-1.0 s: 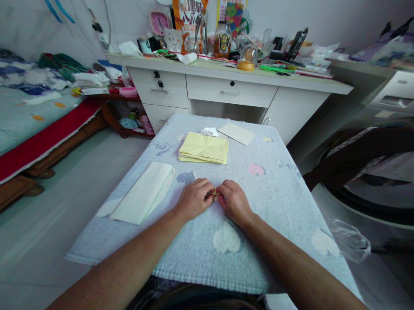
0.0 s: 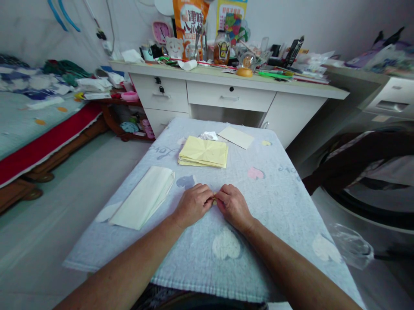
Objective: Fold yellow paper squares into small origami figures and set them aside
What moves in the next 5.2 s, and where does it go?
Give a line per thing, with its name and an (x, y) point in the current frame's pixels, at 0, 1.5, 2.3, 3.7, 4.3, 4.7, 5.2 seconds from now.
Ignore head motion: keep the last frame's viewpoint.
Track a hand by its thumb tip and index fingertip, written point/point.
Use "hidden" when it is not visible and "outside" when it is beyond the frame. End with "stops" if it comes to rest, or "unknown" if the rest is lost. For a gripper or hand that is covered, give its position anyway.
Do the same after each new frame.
left hand: (212, 199)/(212, 202) (210, 195)/(210, 197) (212, 196)/(212, 194) (218, 196)/(214, 200) (217, 194)/(215, 198) (218, 196)/(215, 198) (218, 195)/(216, 194)
right hand: (217, 199)/(215, 202) (219, 196)/(219, 198) (218, 196)/(220, 195) (218, 195)/(218, 199) (219, 195)/(221, 203) (216, 200)/(219, 206) (219, 195)/(223, 207)

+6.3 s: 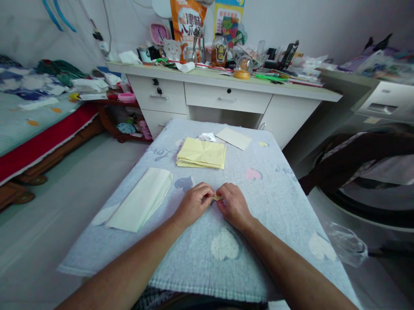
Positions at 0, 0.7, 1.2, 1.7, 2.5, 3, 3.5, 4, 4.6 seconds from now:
right hand: (222, 200)/(217, 198) (217, 203)/(216, 206) (218, 201)/(218, 202) (219, 198)/(219, 201) (217, 198)/(218, 197) (219, 203)/(217, 201) (215, 204)/(213, 196) (214, 198)/(214, 203) (215, 196)/(217, 202)

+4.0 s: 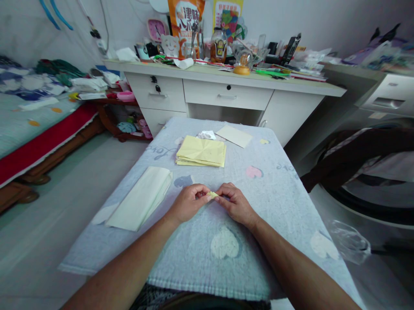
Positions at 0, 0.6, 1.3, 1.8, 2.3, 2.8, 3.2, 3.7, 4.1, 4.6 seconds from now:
small yellow origami figure: (212, 195) (215, 194) (215, 195) (216, 196) (217, 191) (217, 192) (215, 194) (215, 188) (214, 188) (213, 185)
left hand: (213, 196)/(212, 198) (215, 195)/(212, 198) (214, 198)/(209, 203) (214, 197)/(211, 201) (213, 191)/(214, 192) (212, 191)/(214, 191) (212, 191)/(215, 193) (209, 185)/(208, 186) (210, 184)/(206, 186) (207, 182)/(204, 184)
right hand: (214, 197)/(213, 201) (215, 195)/(217, 200) (214, 196)/(217, 202) (215, 196)/(216, 201) (216, 194)/(213, 192) (218, 197)/(212, 187) (218, 194)/(216, 193) (222, 191)/(220, 192) (223, 190)/(221, 193) (226, 188)/(224, 189)

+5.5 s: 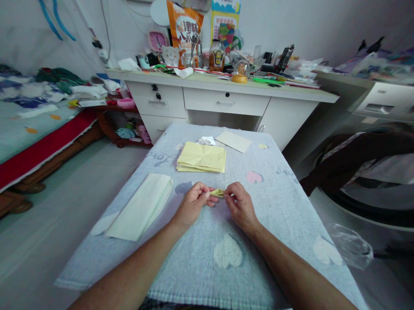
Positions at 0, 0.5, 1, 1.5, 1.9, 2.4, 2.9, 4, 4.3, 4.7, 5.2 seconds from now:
small yellow origami figure: (217, 193) (218, 192) (215, 197) (215, 199) (216, 201) (218, 199) (218, 198) (219, 195) (224, 195) (224, 197) (215, 192)
left hand: (212, 191)/(208, 194) (213, 194)/(208, 191) (214, 196)/(215, 194) (216, 200)/(214, 199) (216, 201)/(216, 203) (214, 198)/(215, 195) (218, 203)/(220, 197) (209, 191)/(212, 190) (207, 190)/(211, 188) (214, 200)/(215, 191) (214, 194)/(210, 183)
right hand: (228, 195)/(225, 199) (230, 191)/(227, 192) (223, 198)/(222, 197) (219, 201)/(220, 204) (218, 202)/(218, 205) (219, 203)/(218, 191) (221, 200)/(219, 194) (233, 193)/(230, 195) (239, 193)/(232, 188) (236, 195)/(231, 193) (226, 197)/(225, 199)

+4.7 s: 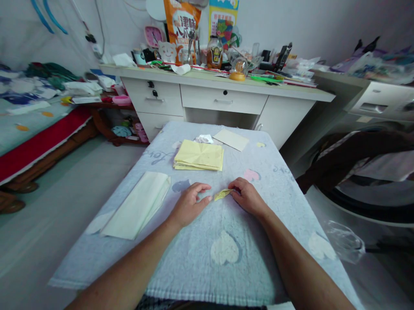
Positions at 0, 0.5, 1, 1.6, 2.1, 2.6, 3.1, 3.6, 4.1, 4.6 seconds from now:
small yellow origami figure: (221, 195) (213, 190) (214, 200) (216, 201) (215, 203) (216, 204) (217, 201) (214, 195) (213, 195) (209, 191)
left hand: (211, 197)/(212, 189) (211, 192)/(207, 181) (213, 196)/(211, 188) (216, 200)/(215, 190) (216, 202)/(215, 189) (215, 202)/(216, 189) (215, 201)/(216, 190) (212, 197)/(213, 187) (211, 195)/(212, 191) (209, 192)/(208, 188)
right hand: (233, 192)/(228, 190) (223, 194)/(222, 197) (215, 199)/(216, 201) (216, 199)/(217, 203) (216, 200)/(217, 203) (216, 200)/(218, 204) (216, 199)/(219, 203) (215, 200)/(215, 195) (217, 199)/(217, 191) (220, 199)/(214, 196)

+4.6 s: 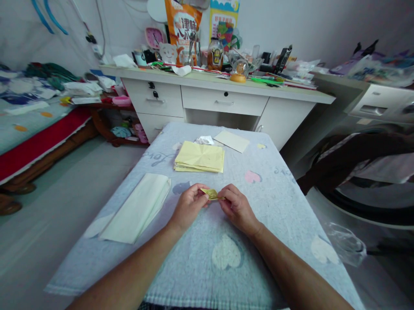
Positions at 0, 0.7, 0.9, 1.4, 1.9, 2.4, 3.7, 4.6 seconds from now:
small yellow origami figure: (211, 194) (211, 196) (212, 195) (249, 180) (274, 161) (273, 162) (276, 159) hidden
right hand: (222, 202)/(216, 199) (224, 201)/(218, 196) (226, 198)/(219, 200) (260, 179)/(255, 182) (282, 165)/(278, 164) (282, 167)/(279, 166) (285, 162)/(279, 160) (262, 160)/(258, 156)

